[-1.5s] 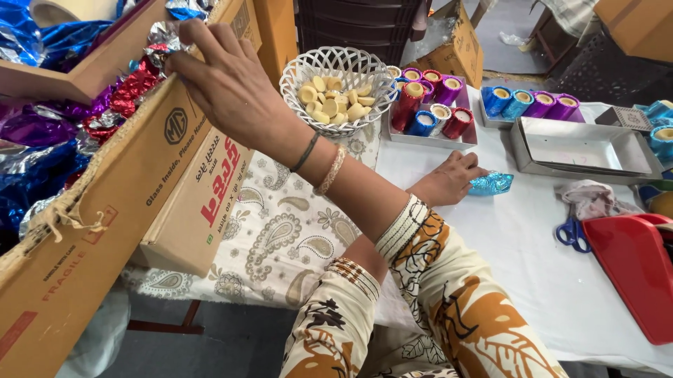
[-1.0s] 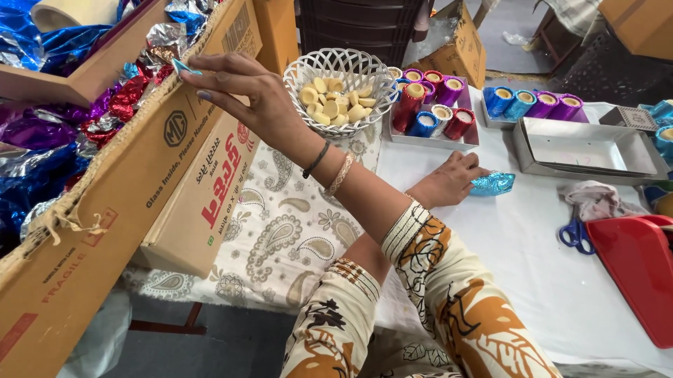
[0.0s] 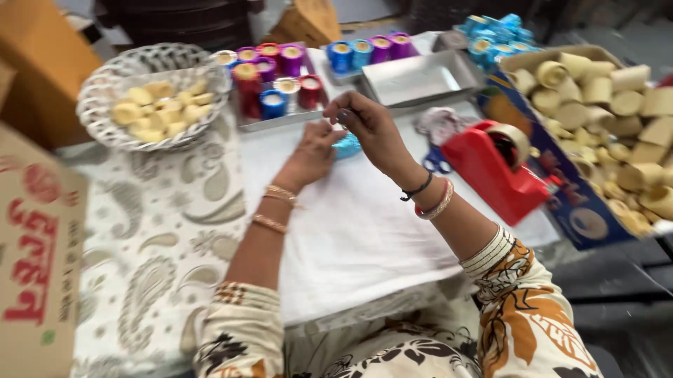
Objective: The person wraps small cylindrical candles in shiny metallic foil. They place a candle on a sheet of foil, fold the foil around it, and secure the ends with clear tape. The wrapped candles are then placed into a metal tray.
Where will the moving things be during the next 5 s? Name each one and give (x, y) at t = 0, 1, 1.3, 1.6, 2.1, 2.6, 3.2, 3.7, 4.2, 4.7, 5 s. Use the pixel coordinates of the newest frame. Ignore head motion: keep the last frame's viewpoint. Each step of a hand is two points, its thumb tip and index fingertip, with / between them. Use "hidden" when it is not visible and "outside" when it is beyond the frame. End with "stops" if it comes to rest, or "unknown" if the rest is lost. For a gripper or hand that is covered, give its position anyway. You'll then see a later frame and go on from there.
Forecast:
candle wrapped in light blue foil: (346, 146) (360, 150) stops
left hand: (331, 153)/(347, 134) (346, 158)/(360, 139) (346, 159)/(360, 140) (345, 159)/(361, 139) (346, 158)/(360, 139) (346, 158)/(360, 139) (343, 159)/(359, 139) (345, 158)/(354, 134) (346, 159)/(354, 140) stops
right hand: (336, 117)/(332, 116) (606, 165)/(610, 161) (590, 162)/(589, 157) (580, 160)/(590, 153) (655, 156)/(651, 136) (579, 176)/(583, 181) (564, 196)/(568, 192) (574, 198)/(574, 186) (569, 200)/(570, 193) (582, 194)/(590, 177) (584, 203)/(607, 191)

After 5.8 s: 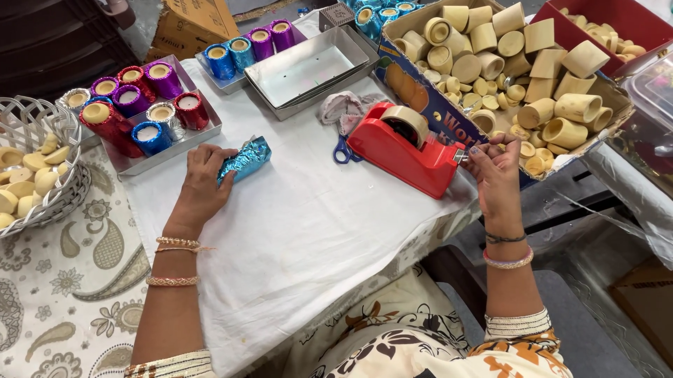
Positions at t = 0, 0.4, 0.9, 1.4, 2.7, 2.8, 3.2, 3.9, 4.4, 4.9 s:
strip of clear tape: (469, 153) (465, 156) (466, 159) (466, 165) (256, 148) (243, 148) (242, 154) hidden hidden hidden
right hand: (475, 149)/(493, 139) (475, 152)/(493, 145) (470, 158)/(489, 156) (470, 165)/(486, 168) (259, 153)/(266, 136) (241, 148)/(244, 131) (236, 149)/(241, 134) (239, 155)/(243, 148) (254, 157)/(242, 147) (256, 136)/(248, 124)

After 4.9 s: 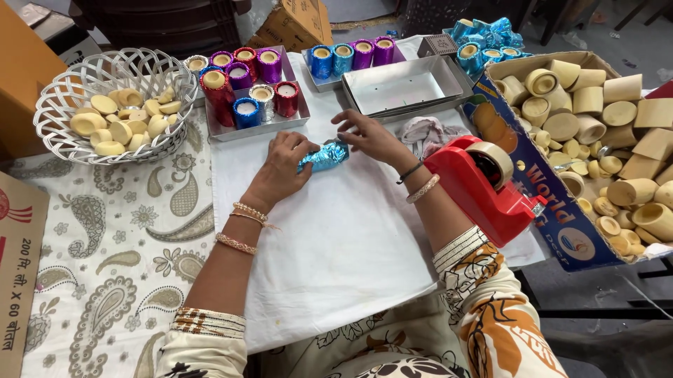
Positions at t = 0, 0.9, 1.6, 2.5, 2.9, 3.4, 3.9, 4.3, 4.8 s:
candle wrapped in light blue foil: (323, 158) (310, 136) (316, 153) (312, 163) stops
left hand: (309, 166)/(317, 149) (320, 152)/(294, 112) (311, 152)/(310, 123) (309, 154)/(306, 147) (308, 152)/(308, 145) (310, 159)/(306, 146) (312, 159)/(305, 145) (311, 157)/(304, 144) (310, 153)/(306, 148)
right hand: (339, 135)/(333, 123) (320, 149)/(316, 122) (327, 155)/(312, 131) (317, 161)/(312, 133) (311, 159)/(311, 142) (317, 153)/(312, 140) (317, 153)/(318, 145) (319, 149)/(322, 128) (316, 154)/(317, 132)

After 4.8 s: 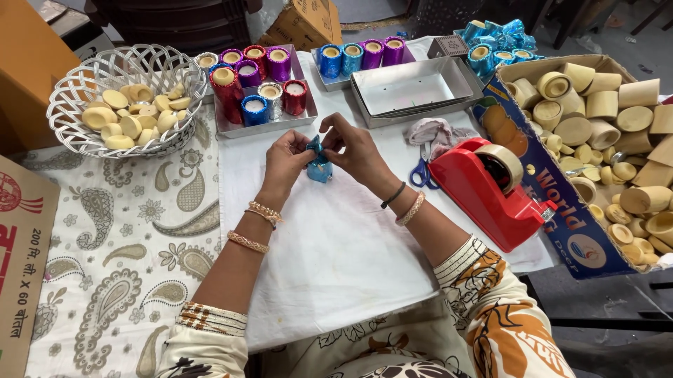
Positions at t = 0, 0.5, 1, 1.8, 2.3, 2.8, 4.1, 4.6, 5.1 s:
left hand: (316, 152)/(312, 146) (314, 149)/(310, 145) (314, 151)/(311, 143) (312, 152)/(314, 147) (309, 153)/(309, 149) (318, 170)/(314, 144) (328, 181)/(321, 154) (326, 175)/(319, 155) (325, 170)/(319, 153)
right hand: (322, 152)/(324, 131) (323, 153)/(323, 136) (320, 156)/(314, 135) (321, 151)/(325, 138) (320, 156)/(318, 141) (321, 159)/(318, 144) (321, 151)/(325, 146) stops

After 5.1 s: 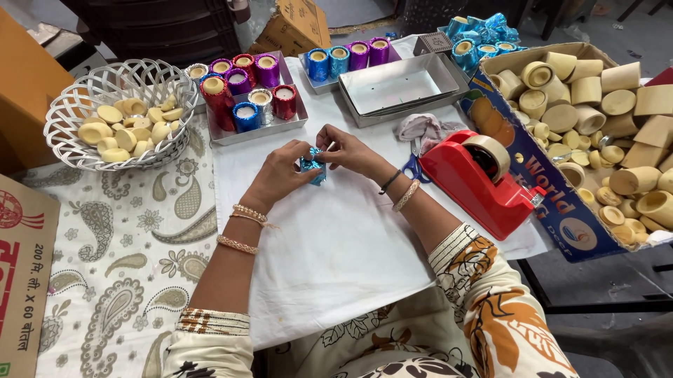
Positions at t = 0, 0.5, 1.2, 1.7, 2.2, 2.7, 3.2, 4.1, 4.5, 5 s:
candle wrapped in light blue foil: (311, 166) (312, 163) (308, 154) stops
strip of clear tape: hidden hidden hidden hidden hidden (513, 174) (523, 179) (532, 204) (536, 209) (434, 205)
left hand: (319, 171)/(312, 155) (318, 169)/(308, 156) (315, 157)/(304, 145) (314, 158)/(303, 139) (314, 159)/(303, 139) (313, 159)/(302, 138) (313, 159)/(303, 140) (313, 158)/(304, 137) (316, 159)/(304, 149) (319, 163)/(306, 153)
right hand: (315, 156)/(320, 147) (444, 151)/(451, 141) (521, 182)/(532, 182) (573, 166)/(565, 170) (509, 186)/(520, 184) (523, 173)/(535, 163) (538, 184)/(553, 174) (539, 206)/(541, 203) (542, 209)/(535, 210) (433, 199)/(433, 196)

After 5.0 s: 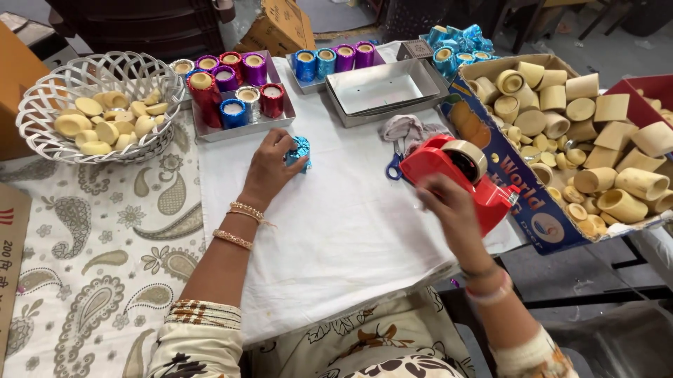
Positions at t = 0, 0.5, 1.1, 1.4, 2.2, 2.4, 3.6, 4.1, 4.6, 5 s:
candle wrapped in light blue foil: (298, 153) (296, 156) (298, 153) (300, 153) (298, 139) (299, 152) (304, 161) stops
strip of clear tape: (420, 200) (298, 144) hidden hidden hidden hidden hidden hidden hidden hidden
left hand: (307, 160)/(293, 150) (305, 162)/(292, 149) (306, 160)/(291, 140) (307, 160)/(293, 148) (280, 144)/(285, 128) (295, 162)/(292, 145) (299, 150)/(298, 143) (300, 167)/(298, 158) (303, 167)/(296, 149) (303, 170)/(298, 151)
right hand: (419, 194)/(418, 191) (297, 138)/(300, 140) (296, 143)/(303, 122) (302, 141)/(307, 128) (302, 158)/(297, 110) (308, 158)/(300, 115) (302, 159)/(304, 136) (302, 160)/(298, 142) (303, 159)/(304, 150) (312, 145)/(302, 150)

